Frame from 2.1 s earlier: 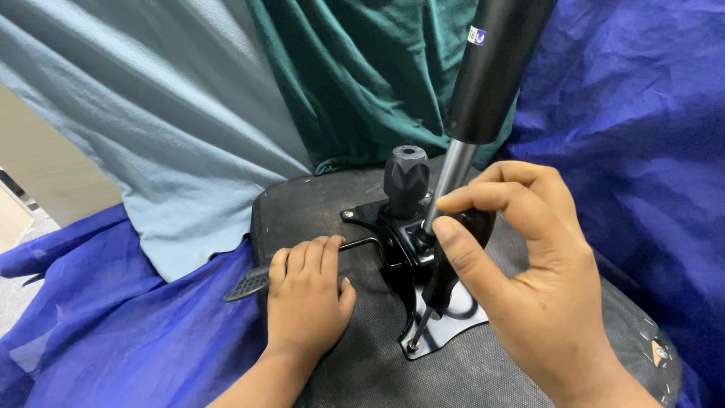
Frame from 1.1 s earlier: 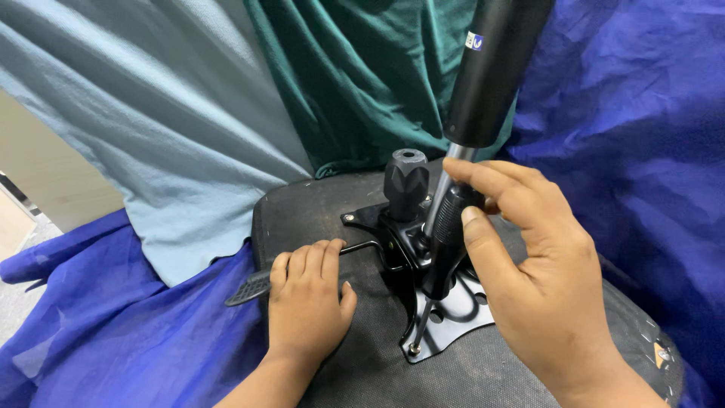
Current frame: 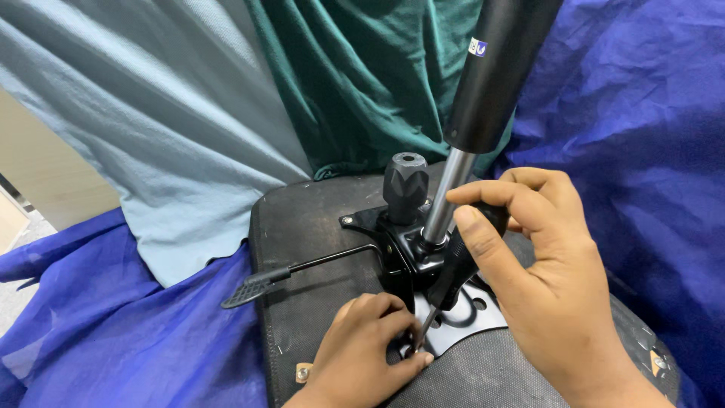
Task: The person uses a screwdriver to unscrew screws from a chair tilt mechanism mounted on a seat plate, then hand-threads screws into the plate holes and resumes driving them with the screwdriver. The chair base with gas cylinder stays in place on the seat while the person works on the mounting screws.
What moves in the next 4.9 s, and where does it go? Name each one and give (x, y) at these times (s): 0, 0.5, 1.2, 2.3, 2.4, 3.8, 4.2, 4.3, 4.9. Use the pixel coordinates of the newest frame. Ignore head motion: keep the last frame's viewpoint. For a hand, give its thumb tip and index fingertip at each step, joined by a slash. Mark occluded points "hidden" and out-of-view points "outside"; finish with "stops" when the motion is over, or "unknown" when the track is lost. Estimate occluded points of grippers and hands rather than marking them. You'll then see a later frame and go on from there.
right hand: (471, 220)/(464, 197) (469, 222)/(464, 195) (461, 218)/(448, 191) (483, 215)/(459, 189) (479, 222)/(461, 202) (462, 253)/(469, 187) (465, 220)/(465, 188) (480, 217)/(470, 178) (497, 215)/(473, 187)

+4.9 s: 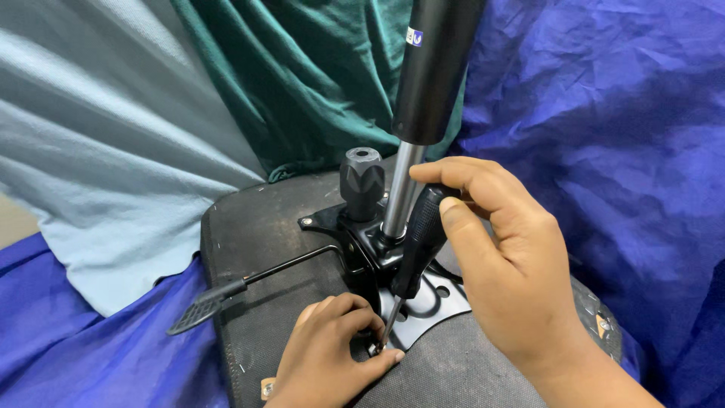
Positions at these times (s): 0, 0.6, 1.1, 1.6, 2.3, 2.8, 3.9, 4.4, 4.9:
black-handled screwdriver: (413, 258) (416, 258) (413, 261) (414, 267) (412, 277) (410, 271) (414, 283) (422, 274) (414, 278)
small silver screw: (377, 348) (385, 342) (381, 347) (385, 359) (381, 362) (381, 365) (380, 370) (382, 365) (382, 364)
left hand: (399, 359)/(378, 335) (400, 363)/(377, 337) (405, 374)/(380, 332) (405, 371)/(377, 325) (406, 369)/(378, 324) (405, 366)/(379, 323) (348, 288)/(347, 289) (352, 291)/(349, 291) (355, 293)/(350, 292)
right hand: (451, 202)/(425, 177) (426, 208)/(421, 186) (424, 213)/(418, 191) (423, 211)/(417, 187) (408, 224)/(417, 201) (431, 214)/(417, 181) (424, 212)/(421, 192) (466, 210)/(442, 186) (437, 217)/(432, 194)

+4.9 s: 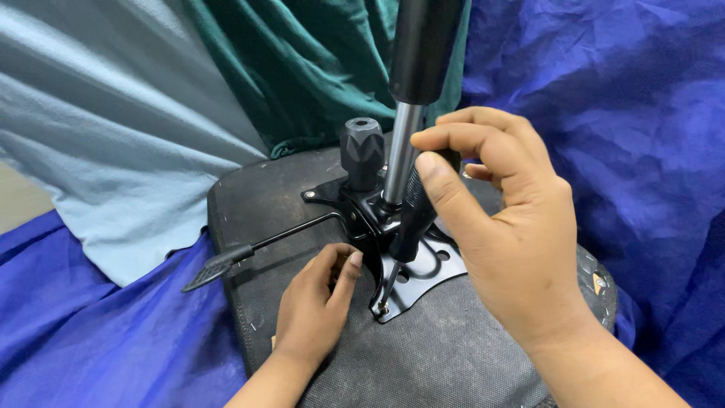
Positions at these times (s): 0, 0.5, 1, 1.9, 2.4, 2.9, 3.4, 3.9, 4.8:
black-handled screwdriver: (411, 227) (412, 225) (415, 224) (418, 222) (413, 222) (407, 224) (403, 220) (402, 215) (403, 214)
left hand: (359, 258)/(354, 259) (358, 258)/(353, 259) (359, 260)/(354, 258) (360, 262)/(355, 261) (366, 270)/(357, 264) (373, 288)/(362, 273) stops
right hand: (433, 166)/(428, 144) (428, 163)/(430, 134) (447, 166)/(439, 121) (459, 165)/(442, 136) (434, 162)/(429, 140) (413, 162)/(418, 138) (413, 158)/(408, 131) (429, 159)/(411, 127) (434, 151)/(414, 127)

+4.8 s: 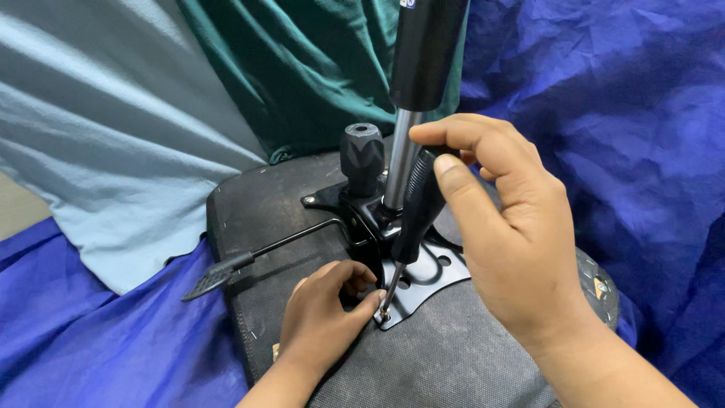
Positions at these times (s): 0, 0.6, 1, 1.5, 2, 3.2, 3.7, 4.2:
right hand: (446, 163)/(426, 138) (460, 166)/(440, 137) (456, 161)/(435, 129) (446, 161)/(441, 146) (425, 175)/(426, 151) (445, 165)/(428, 137) (450, 168)/(443, 138) (431, 170)/(436, 138)

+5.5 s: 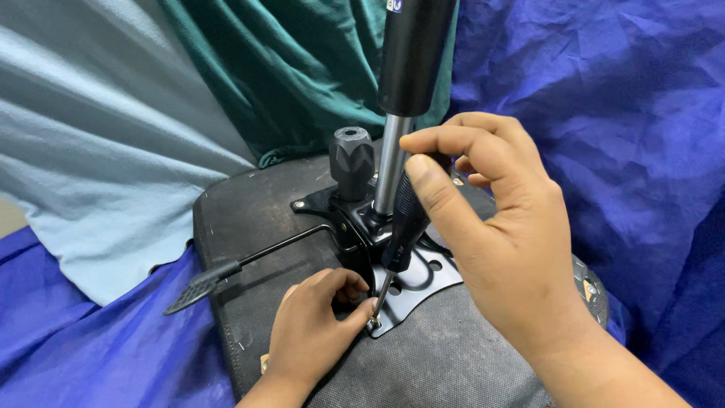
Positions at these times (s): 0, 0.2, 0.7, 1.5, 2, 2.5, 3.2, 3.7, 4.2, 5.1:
black-handled screwdriver: (406, 232) (403, 232) (405, 233) (409, 232) (553, 193) (467, 231) (474, 235) (479, 239) stops
left hand: (374, 305)/(360, 287) (374, 305)/(360, 287) (373, 303)/(356, 291) (373, 326)/(372, 305) (387, 326)/(375, 316) (386, 325)/(379, 312) (390, 318)/(374, 311) (361, 297)/(364, 285) stops
right hand: (419, 167)/(413, 144) (424, 173)/(415, 147) (434, 169)/(413, 140) (411, 194)/(421, 151) (604, 191)/(647, 185) (473, 261)/(480, 248) (478, 259)/(496, 235) (379, 339)/(386, 307) (372, 326)/(383, 301) (374, 327)/(378, 270)

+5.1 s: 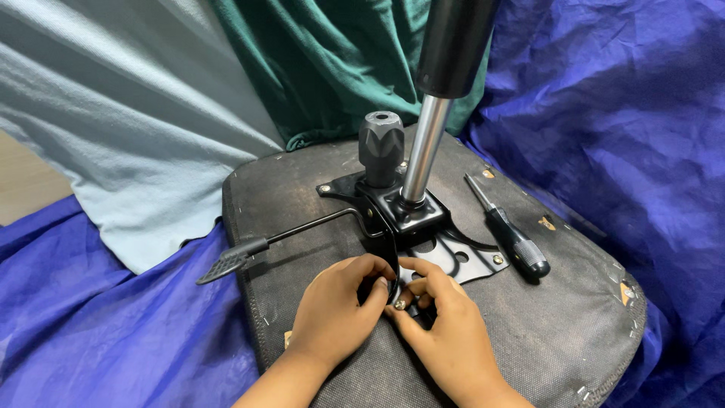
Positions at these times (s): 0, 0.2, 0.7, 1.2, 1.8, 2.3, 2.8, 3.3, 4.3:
right hand: (393, 313)/(400, 257) (397, 314)/(400, 262) (401, 313)/(406, 264) (400, 312)/(404, 288) (401, 314)/(405, 280) (394, 317)/(399, 283) (396, 313)/(402, 286) (404, 317)/(398, 275) (408, 321)/(397, 292)

